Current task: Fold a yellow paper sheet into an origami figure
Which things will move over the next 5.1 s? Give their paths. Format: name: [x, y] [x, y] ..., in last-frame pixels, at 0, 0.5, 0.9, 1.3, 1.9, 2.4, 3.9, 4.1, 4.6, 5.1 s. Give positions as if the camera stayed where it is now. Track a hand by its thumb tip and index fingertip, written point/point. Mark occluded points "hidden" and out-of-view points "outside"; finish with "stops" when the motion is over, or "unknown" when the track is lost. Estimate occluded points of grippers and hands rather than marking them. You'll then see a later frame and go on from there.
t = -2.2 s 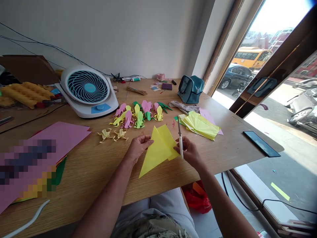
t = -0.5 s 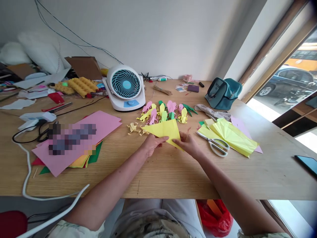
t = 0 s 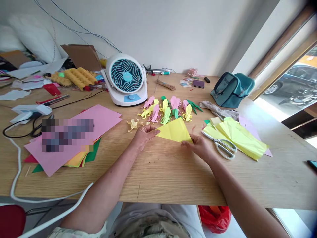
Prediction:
yellow paper sheet folded into a triangle: [175, 131] [176, 135] [172, 138] [173, 140] [177, 143] [173, 154] [169, 161] stops
left hand: [163, 132]/[157, 132] [161, 129]/[159, 127] [156, 131]/[160, 129] [159, 139]/[167, 133] [173, 150]/[177, 147] [171, 152]/[175, 152] [162, 151]/[161, 157] [161, 151]/[161, 155] stops
right hand: [181, 144]/[183, 145] [191, 135]/[188, 134] [190, 138]/[187, 132] [189, 138]/[186, 133] [190, 139]/[186, 134] [182, 157]/[178, 151] [188, 158]/[190, 161] stops

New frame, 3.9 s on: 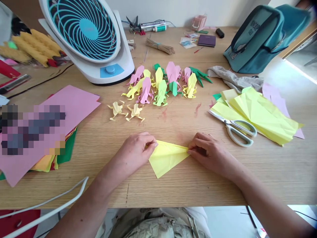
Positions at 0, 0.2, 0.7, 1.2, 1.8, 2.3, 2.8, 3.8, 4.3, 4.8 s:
yellow paper sheet folded into a triangle: [163, 156] [163, 156] [163, 156] [162, 156] [162, 156] [164, 157] [167, 152] [166, 148] stops
left hand: [153, 143]/[152, 152] [153, 144]/[153, 149] [153, 143]/[153, 147] [153, 143]/[153, 146] [154, 142]/[156, 144] [161, 150]/[163, 149] [169, 159]/[175, 146] [167, 161]/[180, 147] [166, 159]/[178, 146] [169, 159]/[178, 145]
right hand: [189, 150]/[191, 153] [190, 150]/[191, 153] [190, 149]/[193, 154] [189, 148]/[193, 153] [175, 158]/[167, 147] [175, 157]/[167, 147] [207, 156]/[199, 149] [200, 162]/[191, 152] [200, 162]/[192, 151] [199, 162]/[191, 149]

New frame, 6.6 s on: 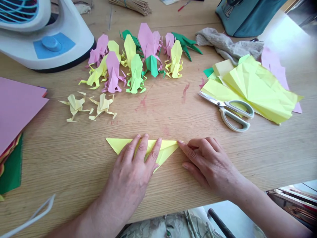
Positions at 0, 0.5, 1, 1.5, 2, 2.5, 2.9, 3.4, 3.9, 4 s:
left hand: [152, 160]/[160, 141] [152, 161]/[160, 143] [152, 161]/[159, 142] [153, 162]/[159, 141] [153, 163]/[158, 142] [153, 162]/[158, 142] [166, 172]/[171, 144] [168, 174]/[172, 145] stops

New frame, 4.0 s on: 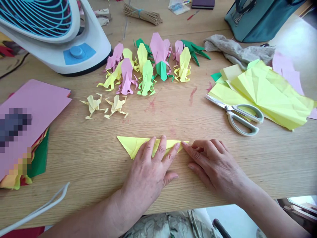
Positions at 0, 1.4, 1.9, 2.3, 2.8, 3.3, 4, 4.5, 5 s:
yellow paper sheet folded into a triangle: [154, 147] [153, 147] [152, 147] [152, 147] [151, 147] [153, 149] [154, 151] [154, 153] [150, 157]
left hand: [174, 172]/[179, 144] [178, 173]/[178, 144] [177, 173]/[178, 144] [178, 171]/[176, 144] [178, 171]/[174, 142] [176, 175]/[169, 143] [171, 179]/[162, 145] [172, 180]/[160, 145] [154, 189]/[143, 156]
right hand: [189, 163]/[183, 144] [191, 163]/[184, 146] [189, 163]/[183, 146] [184, 161]/[177, 146] [184, 163]/[176, 146] [186, 162]/[178, 146] [181, 162]/[177, 145] [165, 176]/[158, 149] [162, 174]/[158, 147]

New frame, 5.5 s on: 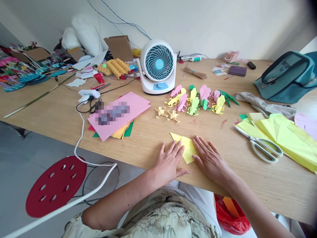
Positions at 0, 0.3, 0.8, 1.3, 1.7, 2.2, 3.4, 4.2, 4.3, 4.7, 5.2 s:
yellow paper sheet folded into a triangle: [188, 148] [192, 149] [194, 148] [191, 147] [193, 149] [191, 150] [191, 150] [190, 136] [191, 136] [197, 142] [202, 141]
right hand: [195, 156]/[193, 140] [206, 158]/[210, 142] [206, 159]/[210, 142] [198, 159]/[201, 141] [204, 161]/[206, 144] [208, 166]/[213, 149] [206, 151]/[205, 144] [202, 138]/[203, 141] [203, 137]/[204, 139] [207, 134]/[208, 128] [208, 130]/[207, 132]

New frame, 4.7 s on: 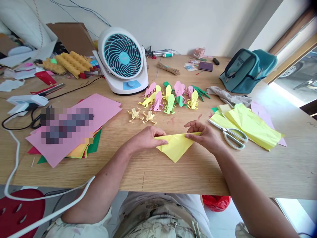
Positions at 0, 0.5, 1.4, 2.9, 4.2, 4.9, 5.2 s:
yellow paper sheet folded into a triangle: [176, 145] [180, 143] [177, 140] [175, 136] [174, 140] [169, 131] [166, 125]
left hand: [168, 143]/[164, 145] [174, 147]/[168, 149] [173, 136]/[169, 133] [174, 136]/[170, 134] [174, 132]/[169, 131] [166, 126]/[162, 121] [161, 121]/[156, 117]
right hand: [185, 135]/[185, 128] [185, 131]/[185, 131] [183, 133]/[184, 119] [177, 135]/[178, 133] [180, 134]/[180, 131] [181, 131]/[180, 130] [166, 144]/[165, 149]

